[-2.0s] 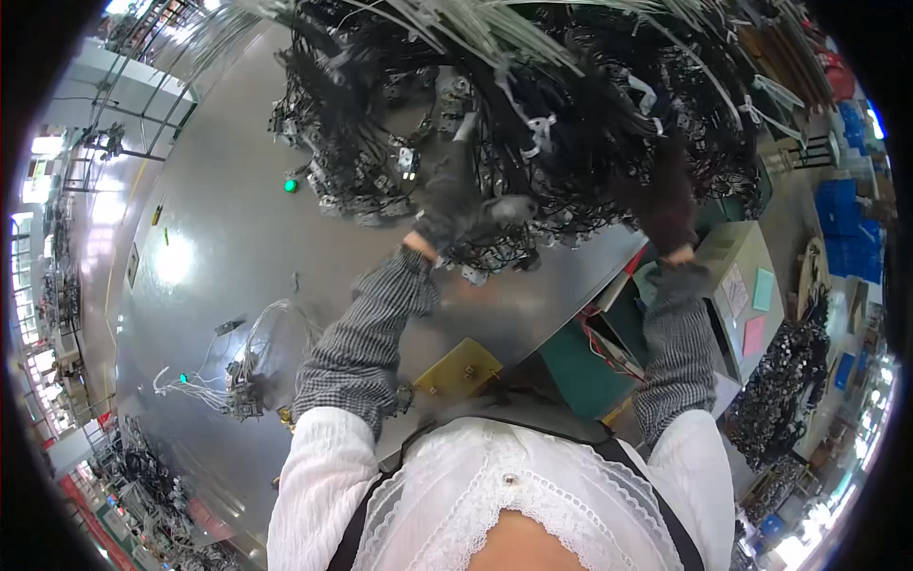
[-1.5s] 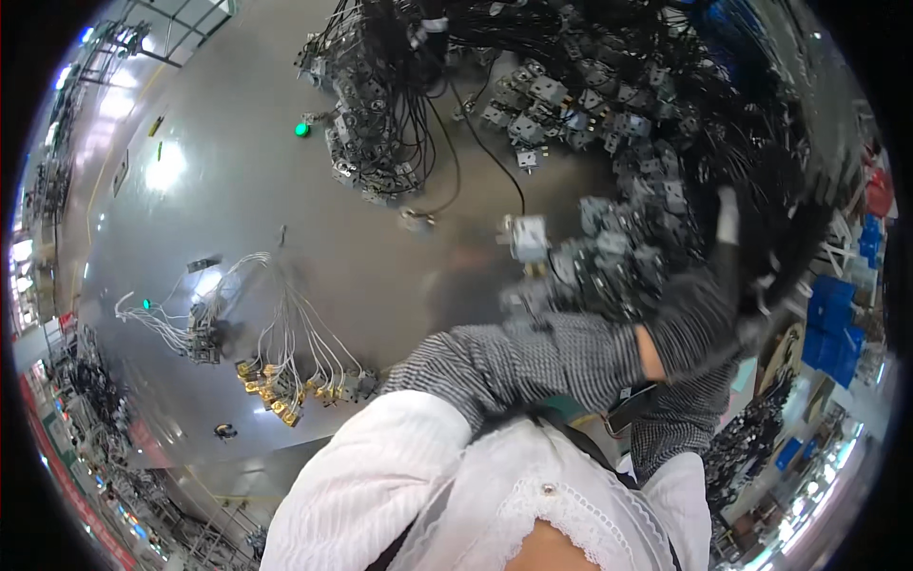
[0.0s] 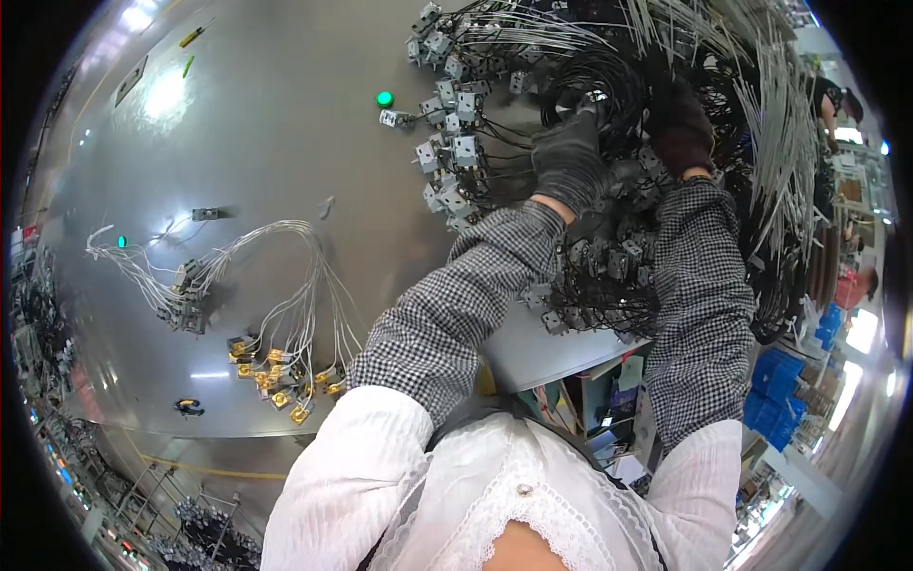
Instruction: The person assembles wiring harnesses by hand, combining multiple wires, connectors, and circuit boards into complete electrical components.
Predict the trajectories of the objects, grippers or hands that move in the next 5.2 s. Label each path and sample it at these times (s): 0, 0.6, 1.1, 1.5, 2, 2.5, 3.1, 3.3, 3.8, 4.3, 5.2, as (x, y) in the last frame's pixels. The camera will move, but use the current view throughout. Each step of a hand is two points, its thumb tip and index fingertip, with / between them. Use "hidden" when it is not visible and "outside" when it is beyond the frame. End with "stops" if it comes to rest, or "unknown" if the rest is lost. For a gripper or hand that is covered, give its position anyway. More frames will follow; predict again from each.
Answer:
coiled black cable bundle with white tape: (578, 93) (469, 85) (389, 80) (371, 103) (373, 110) (358, 116) (343, 94) (366, 59) (424, 49) (465, 46) (465, 46)
black cable bundle with metal switches: (464, 114) (464, 114) (464, 114) (464, 114) (498, 49) (546, 57) (574, 69) (546, 67) (602, 107) (619, 161) (619, 161)
left hand: (629, 172)/(581, 117) (482, 110)/(490, 83) (336, 104)/(348, 76) (366, 134)/(369, 94) (393, 145)/(390, 131) (356, 149)/(367, 128) (344, 90)/(368, 61) (352, 44)/(380, 24) outside (534, 108)/(497, 61) (549, 345)/(561, 320)
right hand: (657, 105)/(662, 82) (787, 152)/(795, 113) (750, 141)/(755, 114) (694, 136)/(719, 115) (483, 32)/(540, 20) outside outside outside (631, 10)/outside (700, 317)/(704, 292) (533, 424)/(541, 408)

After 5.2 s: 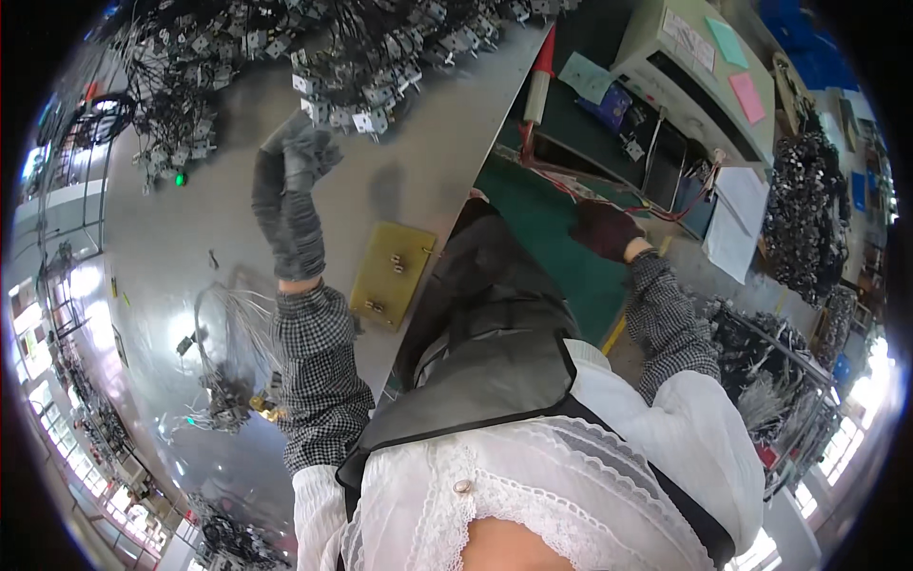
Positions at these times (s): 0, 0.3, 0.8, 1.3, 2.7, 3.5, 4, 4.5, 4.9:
left hand: (293, 149)/(299, 121) (295, 281)/(296, 248) (303, 319)/(301, 287) (283, 330)/(278, 301) (300, 264)/(300, 244) (298, 274)/(294, 250) (317, 284)/(310, 256) (329, 273)/(327, 247) (343, 257)/(341, 235)
right hand: (575, 236)/(571, 213) (574, 215)/(583, 181) (580, 183)/(594, 155) (570, 206)/(578, 179) (585, 181)/(586, 167) (568, 186)/(563, 172) (519, 114)/(524, 89) (544, 119)/(549, 93) (590, 203)/(582, 179)

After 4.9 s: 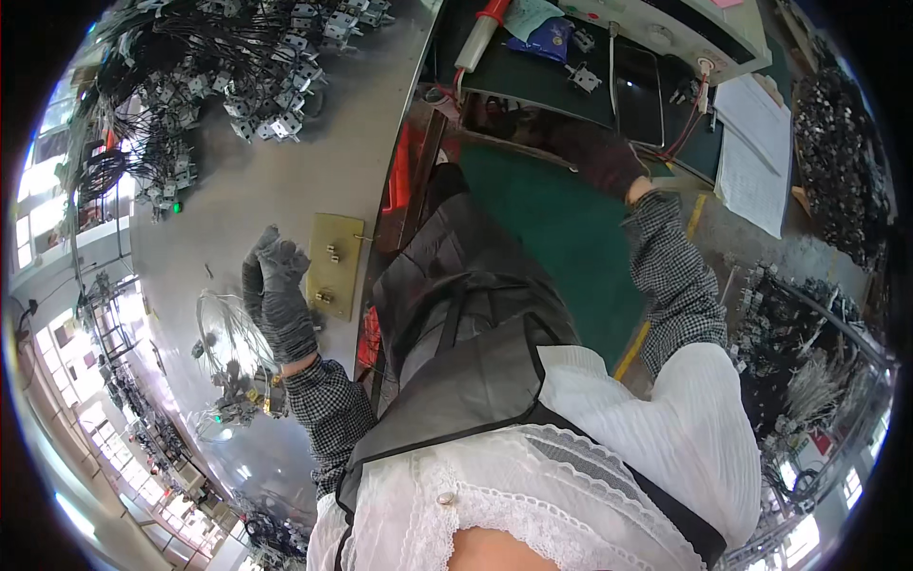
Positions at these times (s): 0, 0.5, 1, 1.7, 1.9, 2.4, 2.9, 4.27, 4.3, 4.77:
wooden drawer: (528, 131) (536, 136) (538, 135) (536, 139) (535, 138) (540, 141) (533, 136) (556, 163) (557, 163) (538, 155)
left hand: (265, 253)/(270, 234) (270, 253)/(272, 235) (283, 245)/(292, 229) (304, 227)/(315, 216) (300, 231)/(311, 220) (306, 231)/(318, 221) (487, 177)/(488, 169) (525, 183)/(530, 196) (527, 190)/(532, 203) (507, 168)/(518, 178)
right hand: (563, 158)/(547, 132) (574, 142)/(577, 127) (592, 152)/(590, 140) (551, 166)/(541, 153) (548, 146)/(546, 138) (558, 143)/(558, 133) (550, 134)/(544, 114) (600, 163)/(595, 144) (600, 162)/(596, 144) (492, 147)/(494, 123)

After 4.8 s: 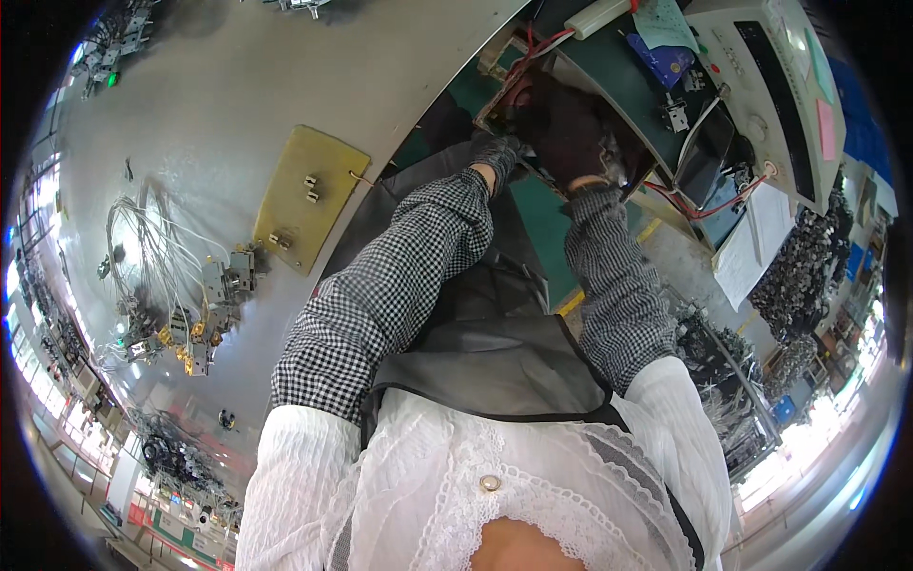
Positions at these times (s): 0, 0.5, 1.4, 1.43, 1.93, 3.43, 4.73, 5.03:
wooden drawer: (559, 136) (555, 139) (567, 126) (567, 122) (590, 122) (490, 251) stops
small yellow screwdriver: hidden (513, 118) (510, 113) (518, 111) (616, 124) (322, 177) (298, 221) (299, 223)
metal thermostat with white lead: hidden hidden hidden hidden hidden (305, 214) (318, 191) (315, 190)
left hand: (519, 132)/(523, 145) (516, 139)/(525, 147) (532, 151)/(534, 151) (534, 147)/(537, 147) (578, 119)/(573, 114) (292, 234)/(266, 209) (325, 218)/(282, 194) (327, 216)/(283, 194)
right hand: (528, 112)/(539, 88) (566, 147)/(578, 128) (508, 116)/(512, 105) (506, 111)/(510, 97) (595, 121)/(603, 112) (329, 190)/(325, 177) (315, 229)/(294, 215) (313, 230)/(305, 220)

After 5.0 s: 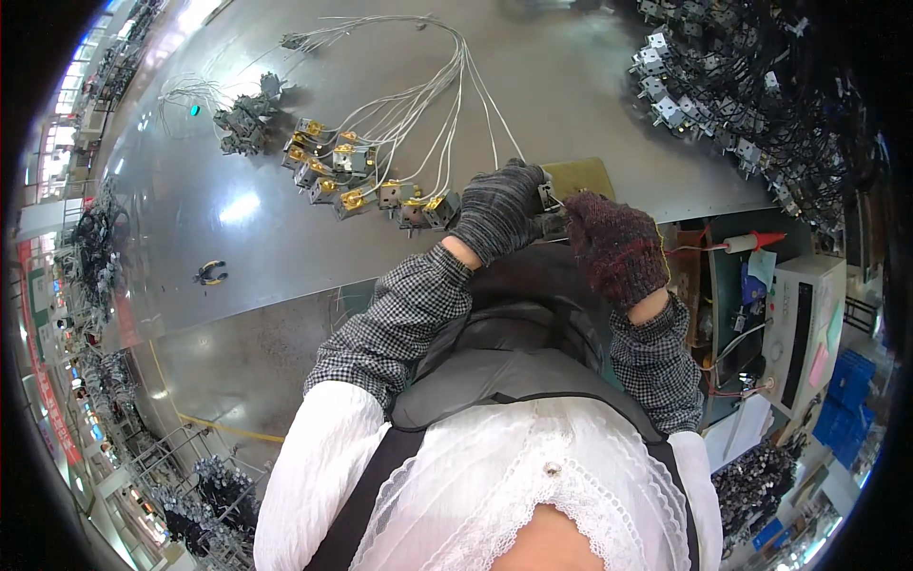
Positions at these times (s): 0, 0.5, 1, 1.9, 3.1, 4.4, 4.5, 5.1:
small yellow screwdriver: (565, 206) (563, 201) (563, 196) hidden hidden hidden hidden (525, 193)
yellow and black screwdriver: hidden hidden outside outside outside (457, 195) (505, 214) (448, 146)
metal thermostat with white lead: (546, 197) (551, 205) (547, 201) hidden (499, 145) stops
left hand: (560, 220)/(541, 178) (551, 223)/(543, 183) (555, 221)/(538, 180) outside outside (442, 169)/(451, 161) (490, 196)/(496, 184) (476, 199)/(478, 147)
right hand: (575, 219)/(572, 208) (576, 213)/(573, 203) (579, 206)/(576, 193) (442, 21)/(441, 17) (446, 0)/outside (676, 281)/(688, 273) (631, 266)/(650, 245) (533, 221)/(526, 194)

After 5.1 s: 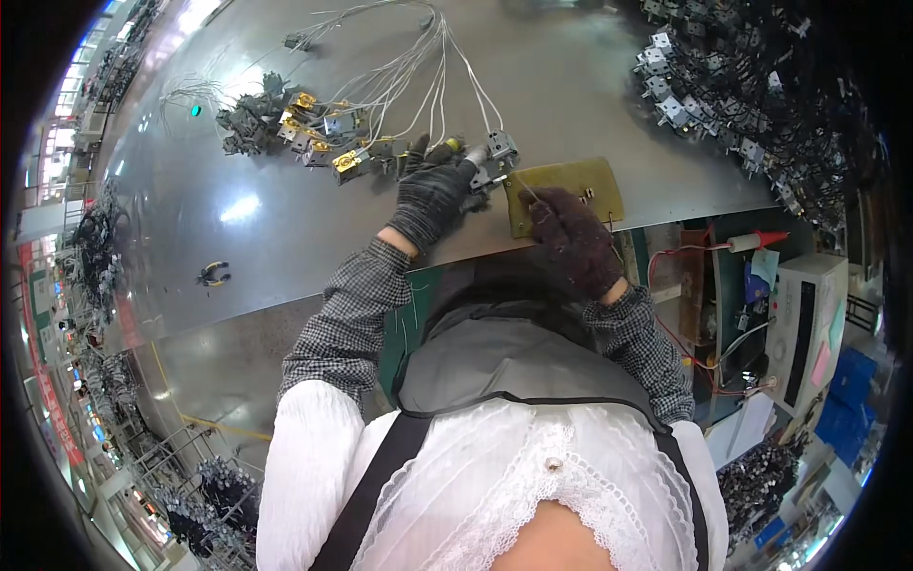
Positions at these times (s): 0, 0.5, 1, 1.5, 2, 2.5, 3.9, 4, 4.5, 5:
small yellow screwdriver: (531, 193) (562, 163) (565, 197) (565, 202) (561, 200) hidden (566, 201) (568, 199) (511, 239) (577, 184)
metal thermostat with white lead: (502, 147) (555, 153) (552, 162) stops
metal thermostat with white lead: (481, 174) (522, 192) (546, 199) (550, 199) (548, 196) (594, 180) stops
metal thermostat with white lead: hidden hidden (454, 179) (454, 179) (475, 171) (497, 162) (553, 206) (554, 204) (538, 192) (591, 163)
metal thermostat with white lead: hidden hidden hidden hidden hidden hidden (472, 190) (472, 190) (491, 192) (529, 191)
left hand: (481, 199)/(483, 146) (525, 195)/(517, 170) (549, 217)/(540, 180) (549, 219)/(542, 180) (551, 225)/(536, 179) (508, 190)/(498, 144) (552, 221)/(546, 181) (552, 221)/(547, 180) (492, 210)/(502, 156) (530, 191)/(523, 165)
right hand: (539, 221)/(531, 193) (572, 183)/(565, 158) (583, 215)/(575, 193) (579, 215)/(572, 204) (579, 213)/(573, 201) (536, 239)/(527, 213) (579, 213)/(574, 202) (582, 213)/(577, 202) (531, 246)/(523, 226) (587, 198)/(583, 178)

